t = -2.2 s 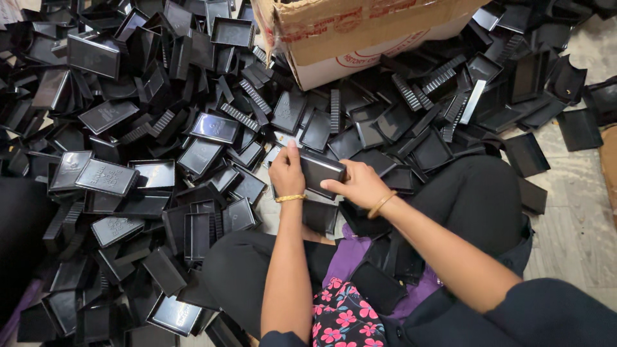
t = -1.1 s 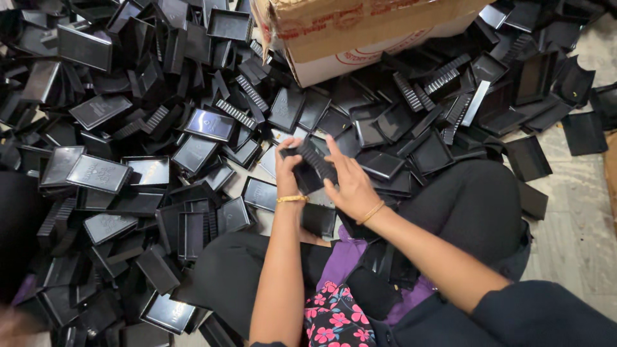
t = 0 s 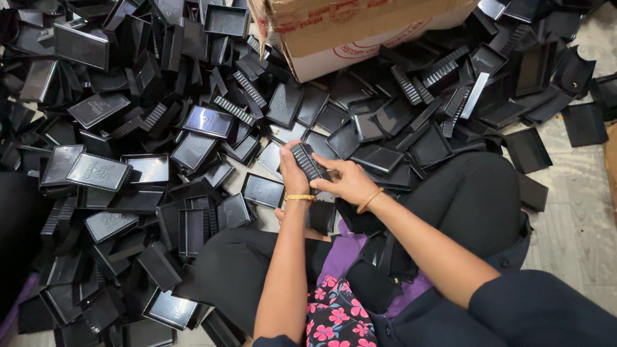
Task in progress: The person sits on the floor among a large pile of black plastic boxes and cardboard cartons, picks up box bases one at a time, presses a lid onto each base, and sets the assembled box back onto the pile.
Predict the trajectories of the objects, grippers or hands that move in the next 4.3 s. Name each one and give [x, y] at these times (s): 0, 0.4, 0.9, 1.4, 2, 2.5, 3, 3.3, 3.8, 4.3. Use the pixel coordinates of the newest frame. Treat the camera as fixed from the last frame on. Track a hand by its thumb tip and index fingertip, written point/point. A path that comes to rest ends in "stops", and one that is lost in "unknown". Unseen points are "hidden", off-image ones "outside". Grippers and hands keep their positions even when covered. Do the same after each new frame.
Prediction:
left hand: [283, 148]/[300, 141] [280, 148]/[299, 139] [267, 144]/[286, 147] [276, 147]/[293, 148] [286, 152]/[281, 146] [285, 150]/[280, 143] [290, 147]/[274, 134] [279, 145]/[268, 135] [329, 135]/[284, 93] outside
right hand: [315, 185]/[314, 154] [311, 186]/[310, 160] [325, 177]/[334, 164] [382, 90]/[396, 63] [395, 113]/[387, 88] [403, 165]/[387, 151] [399, 137]/[423, 99] [377, 181]/[372, 135] outside [424, 149]/[422, 95]

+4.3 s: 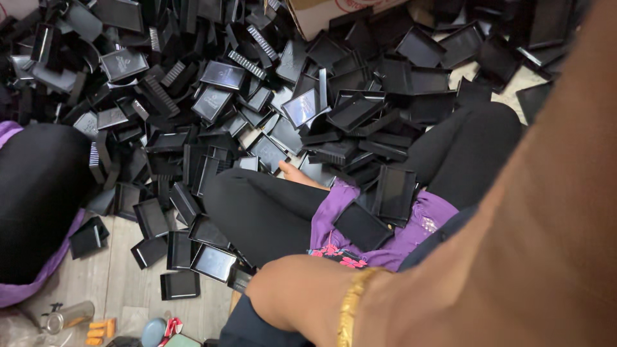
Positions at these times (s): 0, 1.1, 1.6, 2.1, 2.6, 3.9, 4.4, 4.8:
left hand: [606, 289]/outside [550, 246]/[584, 147] [215, 105]/[203, 67] [200, 65]/[207, 29] [205, 84]/[213, 64] [180, 98]/[171, 88] [306, 140]/[286, 104] [190, 150]/[159, 153]
right hand: [397, 76]/[398, 23] [413, 84]/[411, 40] [397, 124]/[396, 106] [417, 131]/[416, 111] [418, 134]/[417, 115] [426, 133]/[425, 123] [421, 126]/[424, 121] [418, 122]/[421, 117]

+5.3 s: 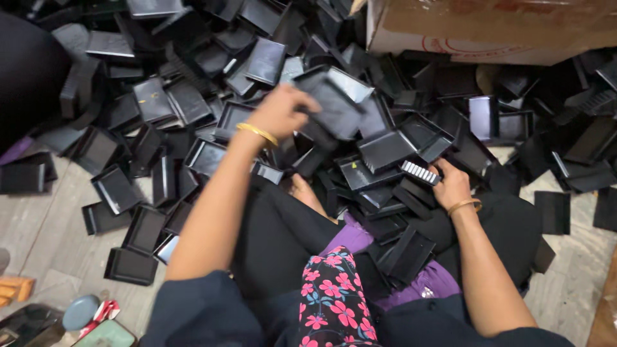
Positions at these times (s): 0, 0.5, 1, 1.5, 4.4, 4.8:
left hand: [307, 117]/[322, 106] [200, 213]/[169, 191] [272, 137]/[278, 113] [288, 128]/[292, 106] [302, 109]/[307, 109] [288, 102]/[292, 102]
right hand: [429, 168]/[431, 162] [425, 163]/[425, 153] [420, 160]/[422, 152] [429, 161]/[429, 155] unknown

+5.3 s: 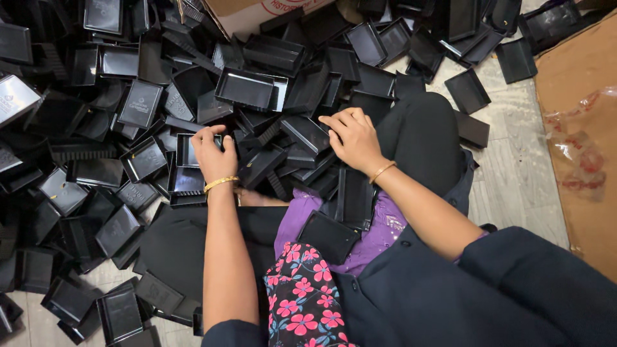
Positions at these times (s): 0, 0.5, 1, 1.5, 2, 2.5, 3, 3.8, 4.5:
black plastic box base: [193, 127] [193, 127] [193, 127] [189, 130] [194, 135] [203, 123] [197, 146] [213, 148] [247, 152]
black plastic box lid: hidden hidden hidden hidden hidden hidden hidden [313, 80] [261, 129]
left hand: [228, 137]/[222, 128] [227, 137]/[225, 131] [213, 131]/[214, 130] [202, 133]/[175, 117] [192, 127]/[185, 123] [180, 130]/[161, 113] [151, 144]/[177, 117] [165, 134]/[187, 116] [209, 123]/[237, 105]
right hand: [332, 134]/[322, 120] [331, 132]/[322, 119] [333, 132]/[323, 119] [333, 131]/[324, 119] [333, 131]/[324, 119] [334, 131]/[324, 119] [335, 131]/[325, 119] [319, 113]/[311, 99] [261, 148]/[280, 100]

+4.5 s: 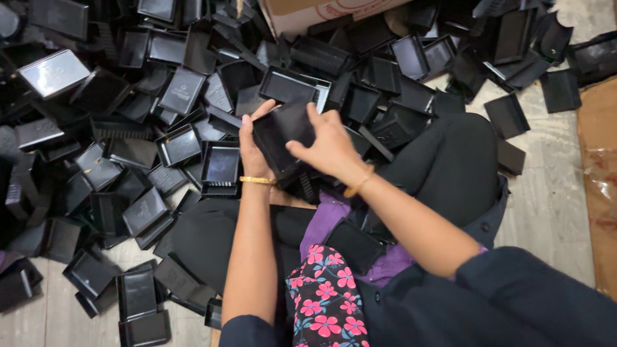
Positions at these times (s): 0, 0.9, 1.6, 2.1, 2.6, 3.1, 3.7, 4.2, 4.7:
black plastic box base: [274, 149] [283, 146] [263, 116] hidden hidden hidden hidden hidden hidden
black plastic box lid: [292, 128] [288, 140] [266, 113] hidden hidden hidden hidden hidden hidden
black plastic box base: hidden hidden hidden [262, 110] [256, 145] [277, 148] outside hidden hidden
black plastic box lid: hidden hidden hidden hidden [285, 100] [281, 143] outside hidden hidden
black plastic box base: hidden hidden hidden hidden hidden hidden hidden [274, 131] [284, 147]
left hand: [242, 116]/[271, 102] [249, 117]/[279, 104] [224, 121]/[242, 114] [240, 123]/[234, 110] [210, 131]/[235, 113] [242, 112]/[274, 113] [219, 119]/[233, 117] [268, 113]/[262, 99] [247, 114]/[264, 106]
right hand: [290, 147]/[314, 102] [287, 158]/[296, 122] [282, 124]/[294, 112] [290, 137]/[284, 129] [301, 127]/[305, 102] [292, 159]/[287, 142] [339, 25]/[337, 5] [291, 127]/[290, 125] [323, 116]/[329, 100]

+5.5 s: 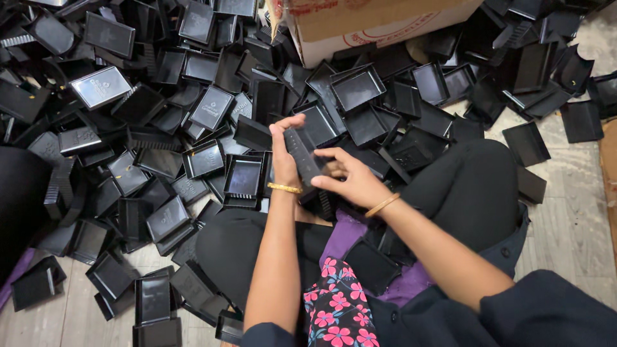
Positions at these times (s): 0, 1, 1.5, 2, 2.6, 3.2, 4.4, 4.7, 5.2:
black plastic box base: hidden hidden [284, 151] [307, 158] [310, 151] [307, 171] hidden hidden hidden
black plastic box lid: hidden hidden hidden [319, 141] [314, 146] [308, 165] hidden hidden hidden
black plastic box base: hidden hidden hidden hidden hidden hidden [267, 141] [282, 148] [297, 154]
black plastic box lid: hidden hidden hidden hidden hidden hidden hidden [321, 111] [305, 148]
left hand: [268, 126]/[295, 121] [255, 130]/[261, 121] [266, 131]/[265, 121] [279, 129]/[302, 121] [279, 129]/[308, 120] [263, 134]/[285, 145] [253, 142]/[244, 125] [242, 134]/[266, 123] [262, 130]/[288, 115]
right hand: [317, 182]/[317, 153] [359, 110]/[359, 104] [331, 117]/[338, 99] [321, 141]/[329, 111] [314, 171]/[320, 140] [317, 193]/[318, 169] [307, 137]/[313, 119] [338, 129]/[344, 91] [314, 170]/[319, 137]

